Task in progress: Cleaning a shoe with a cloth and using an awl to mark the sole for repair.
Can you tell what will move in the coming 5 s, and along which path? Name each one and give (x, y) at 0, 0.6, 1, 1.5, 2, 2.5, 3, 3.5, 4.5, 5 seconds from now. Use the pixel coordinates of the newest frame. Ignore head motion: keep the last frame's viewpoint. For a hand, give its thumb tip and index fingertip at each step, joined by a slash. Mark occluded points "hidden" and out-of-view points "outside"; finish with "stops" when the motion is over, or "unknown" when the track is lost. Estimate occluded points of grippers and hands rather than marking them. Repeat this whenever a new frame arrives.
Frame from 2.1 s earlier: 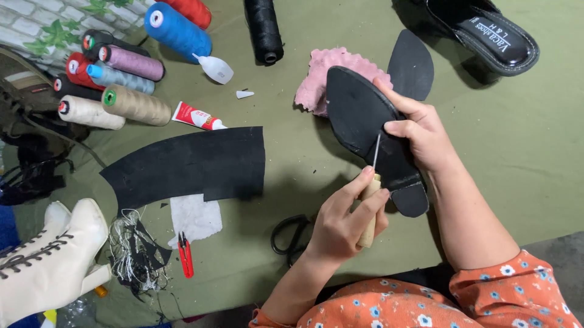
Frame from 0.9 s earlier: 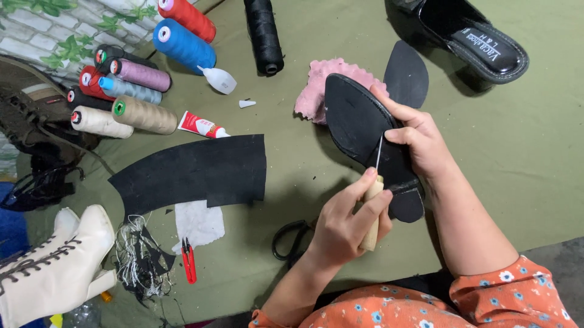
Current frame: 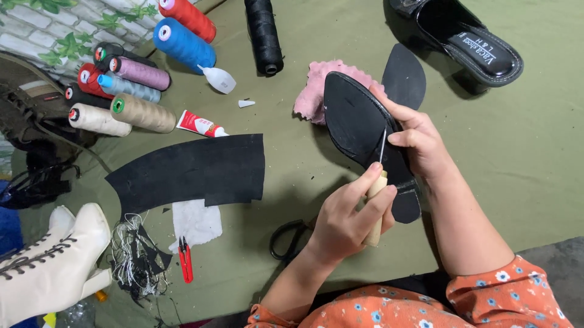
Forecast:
black heeled mule shoe: (370, 142) (372, 139) (370, 142) (381, 140) (374, 146) (372, 148) (373, 149) (371, 148) (371, 157) (372, 154)
awl with wooden handle: (378, 187) (384, 187) (376, 191) (309, 192) (330, 180) (341, 172) (335, 186) (326, 204) (331, 179) (326, 199)
left hand: (387, 200)/(396, 188) (387, 203)/(400, 191) (385, 203)/(391, 192) (317, 204)/(320, 193) (337, 194)/(343, 184) (349, 184)/(355, 173) (343, 196)/(348, 187) (334, 209)/(337, 206) (340, 189)/(346, 180) (334, 204)/(337, 201)
right hand: (395, 140)/(375, 89) (395, 138)/(375, 86) (390, 135)/(372, 89) (408, 141)/(383, 80) (381, 143)/(380, 91) (376, 144)/(376, 94) (376, 142)/(376, 94) (374, 137)/(373, 95) (376, 149)/(369, 103) (376, 145)/(370, 102)

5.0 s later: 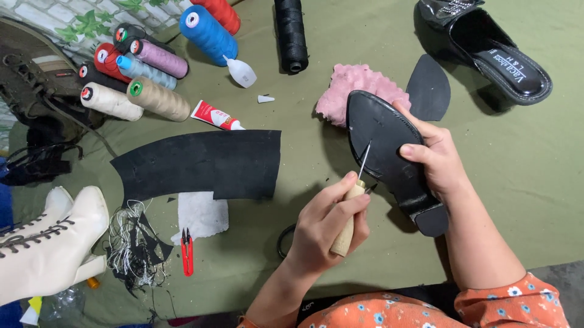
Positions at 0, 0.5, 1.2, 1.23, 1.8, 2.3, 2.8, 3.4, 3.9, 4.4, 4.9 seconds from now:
black heeled mule shoe: (394, 159) (409, 150) (397, 162) (396, 162) (407, 148) (406, 161) (401, 164) (393, 167) (401, 157) (409, 148) (407, 149)
awl with wooden handle: (353, 197) (358, 207) (364, 178) (363, 178) (350, 215) (369, 176) (364, 181) (354, 185) (351, 195) (369, 173) (364, 180)
left hand: (360, 203)/(366, 199) (362, 217)/(371, 213) (370, 191)/(381, 181) (369, 193)/(379, 183) (356, 219)/(362, 215) (377, 187)/(384, 181) (370, 193)/(382, 183) (363, 199)/(371, 187) (359, 205)/(366, 196) (373, 188)/(385, 178) (375, 195)/(381, 185)
right hand: (401, 149)/(395, 107) (422, 144)/(420, 96) (404, 158)/(401, 111) (404, 156)/(401, 110) (419, 138)/(420, 93) (417, 156)/(411, 110) (411, 160)/(407, 113) (399, 163)/(393, 118) (406, 148)/(404, 103) (425, 144)/(428, 94) (418, 142)/(421, 94)

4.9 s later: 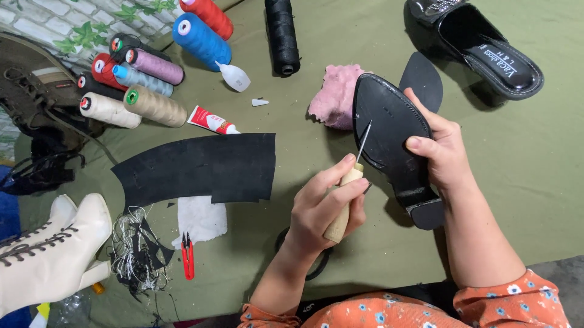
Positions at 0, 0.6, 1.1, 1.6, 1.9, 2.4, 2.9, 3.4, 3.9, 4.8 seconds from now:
black heeled mule shoe: (398, 147) (408, 142) (394, 156) (390, 159) (386, 161) (392, 154) (395, 156) (396, 155) (395, 153) (399, 157)
awl with wooden handle: (350, 179) (328, 213) (344, 166) (338, 168) (335, 174) (336, 185) (335, 178) (336, 178) (336, 185) (342, 169)
left hand: (362, 194)/(367, 184) (329, 221)/(338, 221) (352, 175)/(355, 171) (345, 181)/(351, 171) (344, 188)/(350, 178) (346, 196)/(352, 187) (343, 193)/(349, 183) (342, 186)/(349, 183) (343, 191)/(348, 189) (348, 176)/(353, 174)
right hand: (409, 139)/(410, 91) (421, 136)/(424, 90) (404, 151)/(400, 106) (399, 152)/(396, 104) (395, 155)/(390, 107) (400, 147)/(398, 102) (401, 151)/(399, 104) (403, 149)/(401, 104) (402, 146)/(402, 103) (410, 152)/(405, 106)

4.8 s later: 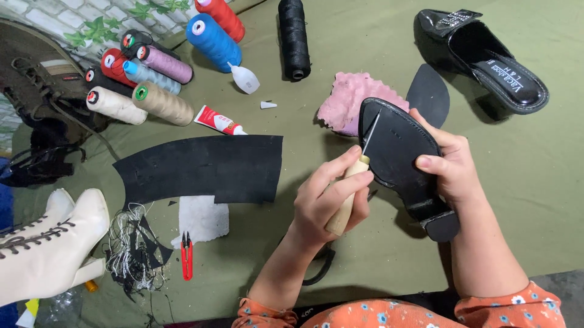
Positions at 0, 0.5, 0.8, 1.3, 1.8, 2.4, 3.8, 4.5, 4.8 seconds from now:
black heeled mule shoe: (406, 164) (409, 160) (414, 158) (402, 140) (379, 146) (398, 175) (344, 168) (333, 167) (354, 127)
awl with wooden handle: (356, 172) (347, 191) (333, 197) (299, 179) (317, 187) (319, 176) (289, 232) (255, 254) (287, 234)
left hand: (361, 180)/(367, 178) (352, 197)/(360, 195) (338, 204)/(344, 199) (316, 186)/(315, 174) (350, 203)/(335, 184) (328, 184)/(338, 176) (293, 253)/(292, 239) (255, 264)/(257, 261) (295, 238)/(298, 228)
right hand: (418, 159)/(414, 115) (418, 154)/(416, 109) (430, 154)/(425, 112) (428, 137)/(423, 107) (382, 164)/(415, 138) (433, 203)/(442, 150) (388, 164)/(373, 155) (362, 157)/(339, 162) (387, 118)/(343, 126)

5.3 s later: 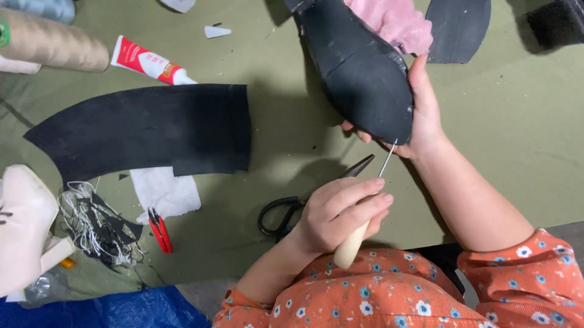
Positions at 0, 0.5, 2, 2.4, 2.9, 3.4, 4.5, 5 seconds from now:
black heeled mule shoe: (354, 62) (355, 63) (346, 65) stops
awl with wooden handle: (368, 203) (379, 185) (375, 187) (372, 189) (370, 192) (369, 199) (366, 206) (363, 220)
left hand: (384, 204)/(387, 197) (394, 181)/(400, 175) (386, 183)/(391, 181) (382, 185)/(389, 183) (379, 188)/(386, 186) (377, 194)/(384, 192) (374, 202)/(381, 199) (375, 217)/(381, 209)
right hand: (423, 59)/(345, 76) (415, 60)/(346, 79) (400, 61)/(345, 81) (398, 64)/(344, 79) (398, 64)/(345, 79) (396, 66)/(340, 87) (395, 68)/(342, 83) (396, 66)/(340, 89)

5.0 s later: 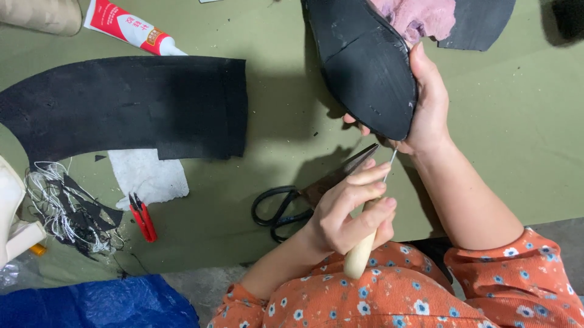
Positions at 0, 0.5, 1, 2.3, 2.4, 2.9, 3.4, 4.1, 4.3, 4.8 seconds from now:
black heeled mule shoe: (360, 46) (360, 48) (360, 47) (359, 47) (359, 48) (361, 48) (367, 45) (397, 27) (406, 8) (424, 5)
awl with wooden handle: (372, 211) (386, 190) (384, 192) (376, 199) (376, 200) (378, 201) (364, 217) (283, 221) (280, 230) (252, 260)
left hand: (385, 208)/(393, 200) (402, 184)/(407, 176) (401, 188)/(405, 180) (390, 192)/(394, 187) (390, 193)/(394, 188) (393, 195)/(397, 189) (380, 208)/(387, 203) (298, 218)/(304, 202) (294, 226)/(300, 212) (265, 249)/(271, 240)
right hand: (418, 44)/(350, 69) (411, 46)/(357, 62) (417, 44)/(352, 74) (416, 44)/(354, 63) (416, 44)/(354, 64) (420, 44)/(349, 70) (426, 46)/(360, 60) (412, 89)/(399, 34) (419, 54)/(403, 29) (458, 30)/(432, 16)

